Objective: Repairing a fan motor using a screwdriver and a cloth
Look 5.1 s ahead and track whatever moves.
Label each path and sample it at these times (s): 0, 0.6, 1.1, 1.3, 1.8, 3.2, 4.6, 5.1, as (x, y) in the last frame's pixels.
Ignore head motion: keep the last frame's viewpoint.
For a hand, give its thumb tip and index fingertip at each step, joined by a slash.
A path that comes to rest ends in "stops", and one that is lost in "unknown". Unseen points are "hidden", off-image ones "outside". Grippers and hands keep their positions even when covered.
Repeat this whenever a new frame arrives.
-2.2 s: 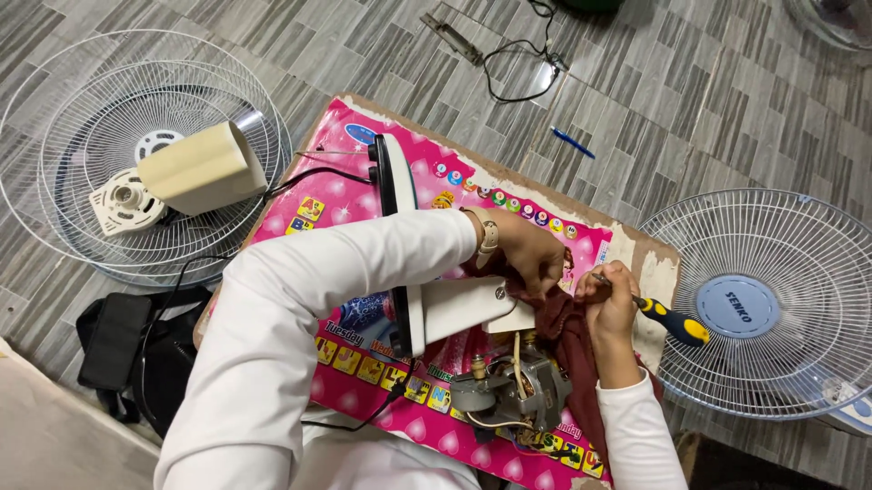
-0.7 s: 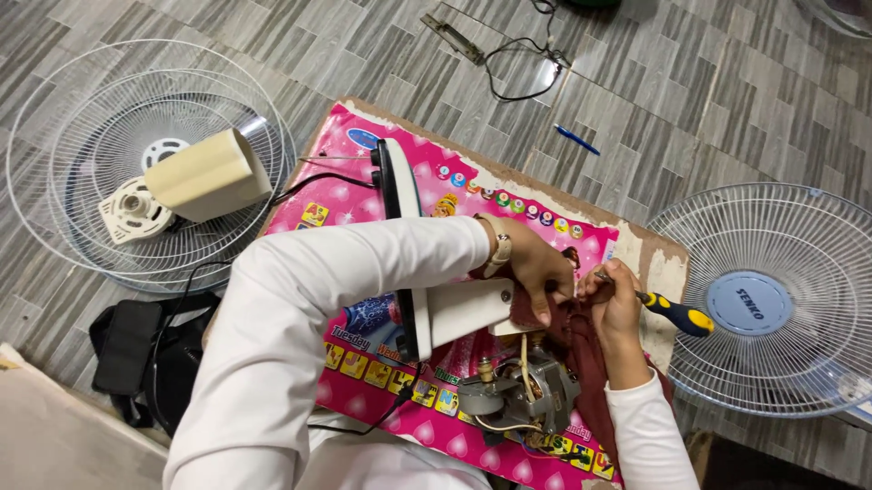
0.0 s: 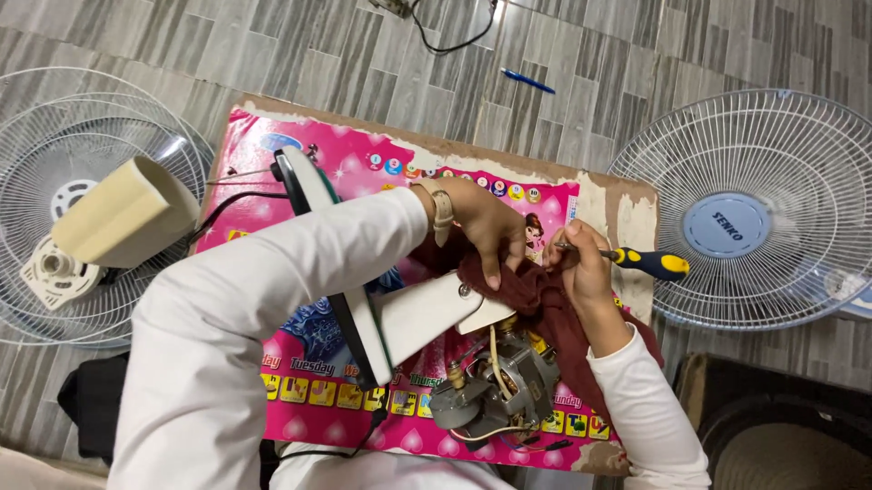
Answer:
blue and yellow screwdriver: (640, 260) (646, 272) (659, 290) (637, 287) (621, 257) (610, 286) (598, 295) (597, 294)
maroon cloth: (549, 299) (532, 277) (545, 269) (519, 228) stops
left hand: (478, 294)/(493, 283) (509, 216)/(513, 203) (499, 280)/(502, 276) (477, 279)/(488, 276) (481, 279)/(484, 270) (472, 281)/(480, 271) (464, 254)/(466, 261) (459, 255)/(460, 259)
right hand: (574, 226)/(566, 248) (585, 229)/(574, 245) (603, 237)/(596, 241) (546, 278)/(554, 285) (520, 255)/(543, 274) (501, 273)/(519, 291) (493, 273)/(514, 283) (493, 274)/(518, 284)

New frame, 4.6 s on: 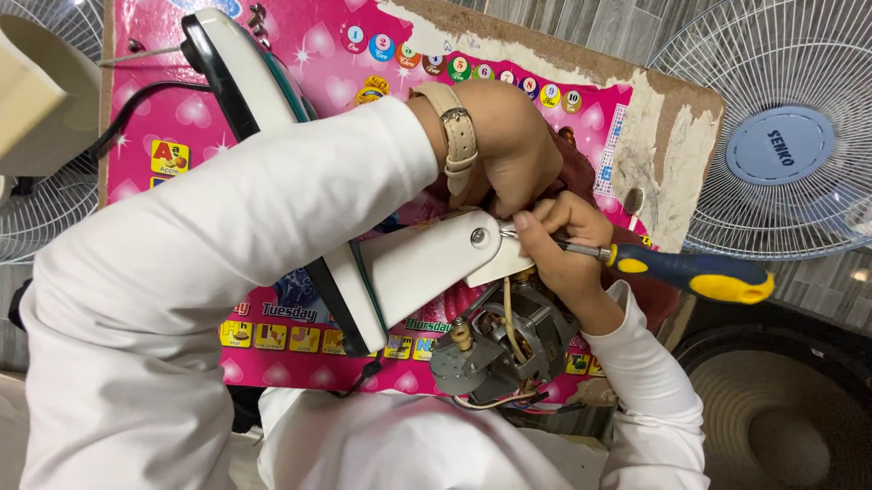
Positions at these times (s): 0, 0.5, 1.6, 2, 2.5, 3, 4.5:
blue and yellow screwdriver: (659, 264) (657, 262) (659, 262) (660, 263) (667, 220) (662, 206) (651, 200)
left hand: (491, 206)/(490, 208) (486, 209)/(483, 207) (474, 231)/(483, 216) (474, 235)/(483, 217) (475, 255)/(469, 224) (471, 241)/(482, 225) (467, 242)/(484, 219)
right hand: (522, 222)/(550, 239) (521, 222)/(553, 239) (521, 222)/(541, 250) (524, 222)/(543, 250) (571, 184)/(580, 210) (543, 192)/(549, 212) (545, 193)/(547, 212)

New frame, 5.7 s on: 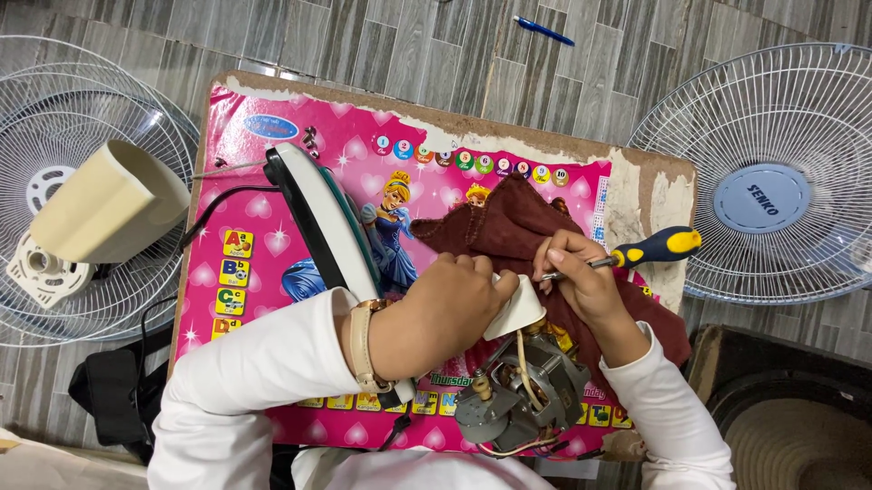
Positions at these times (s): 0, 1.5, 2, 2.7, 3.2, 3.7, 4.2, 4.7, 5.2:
blue and yellow screwdriver: (640, 252) (645, 252) (652, 277) (653, 275) (652, 271) (651, 265) stops
left hand: (479, 297)/(500, 273) (472, 339)/(481, 263) (476, 345)/(479, 263) (477, 344)/(481, 265) (479, 344)/(480, 265) (479, 346)/(482, 265) (476, 343)/(482, 266) stops
right hand: (554, 250)/(553, 267) (522, 272)/(555, 281) stops

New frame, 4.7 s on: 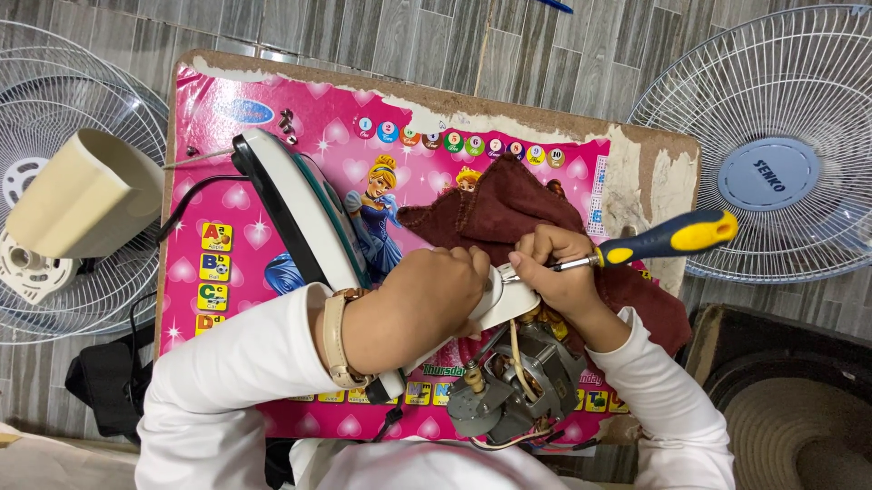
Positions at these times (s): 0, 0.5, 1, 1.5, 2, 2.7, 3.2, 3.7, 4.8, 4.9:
blue and yellow screwdriver: (638, 246) (638, 246) (633, 245) (631, 236) (631, 238) (626, 235) (625, 234) (624, 233) (626, 234) (621, 226)

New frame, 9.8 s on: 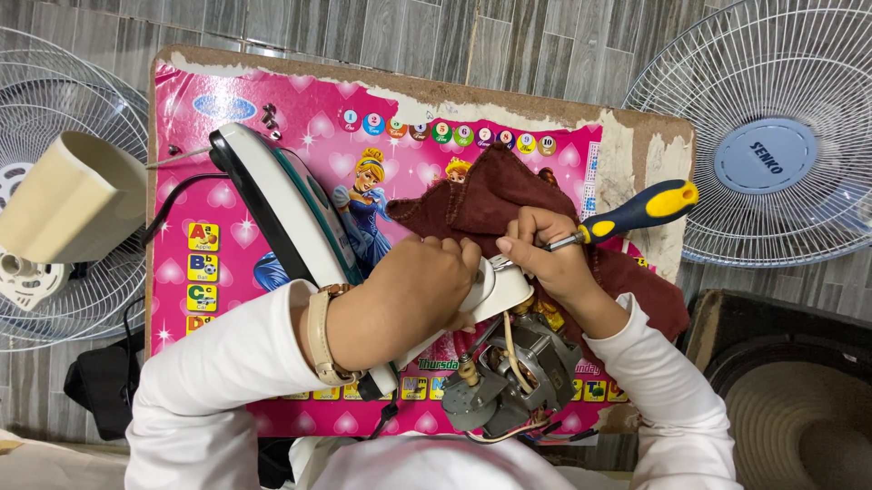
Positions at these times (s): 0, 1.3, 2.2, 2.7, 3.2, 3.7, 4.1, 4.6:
blue and yellow screwdriver: (616, 220) (614, 221) (617, 222) (606, 207) (708, 257) (633, 280) (570, 293) hidden
left hand: (455, 318)/(459, 245) (463, 321)/(457, 244) (463, 326)/(458, 243) (459, 310)/(461, 227) (413, 288)/(424, 198) (374, 265)/(409, 186) (368, 259)/(404, 177) (411, 265)/(423, 179)
right hand: (496, 240)/(527, 255) (496, 239)/(526, 257) (496, 239)/(526, 255) (497, 236)/(525, 245) (670, 257)/(680, 259) (632, 293)/(634, 293) (593, 323)/(588, 329) (563, 383)/(570, 377)

